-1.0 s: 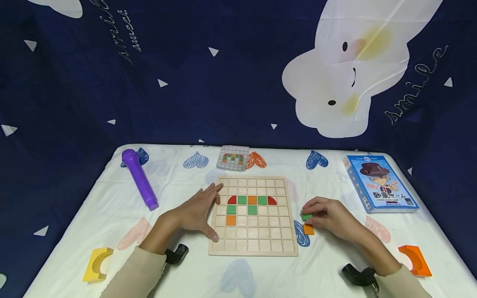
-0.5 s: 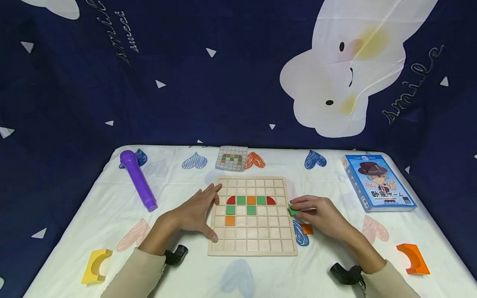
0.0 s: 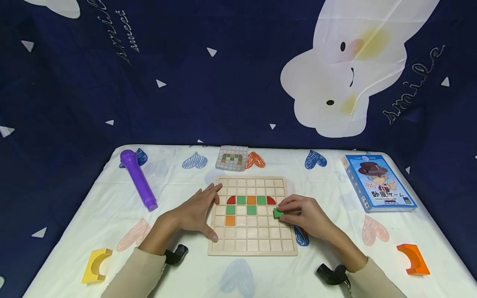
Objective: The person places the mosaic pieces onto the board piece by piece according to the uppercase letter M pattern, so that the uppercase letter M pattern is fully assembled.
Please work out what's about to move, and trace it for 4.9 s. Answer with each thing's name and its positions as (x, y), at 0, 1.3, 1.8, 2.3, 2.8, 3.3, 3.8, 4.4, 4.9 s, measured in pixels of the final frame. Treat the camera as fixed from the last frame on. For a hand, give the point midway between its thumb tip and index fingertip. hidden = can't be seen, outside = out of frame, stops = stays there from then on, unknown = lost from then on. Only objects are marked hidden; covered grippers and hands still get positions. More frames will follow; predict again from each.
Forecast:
right hand: (274, 216) (268, 214) (268, 215) (268, 216) (268, 216) (276, 216) (293, 222) (301, 231) (301, 233)

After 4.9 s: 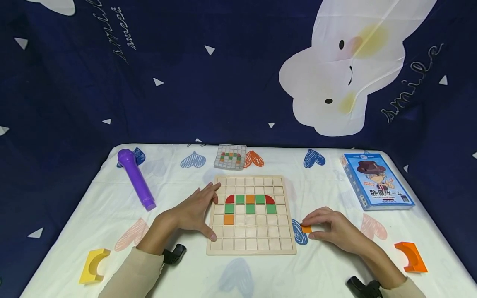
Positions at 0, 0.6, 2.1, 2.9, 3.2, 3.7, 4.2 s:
orange square mosaic tile: (306, 228) (306, 228) (277, 220) (272, 220) stops
right hand: (300, 232) (301, 233) (274, 225) (267, 225) stops

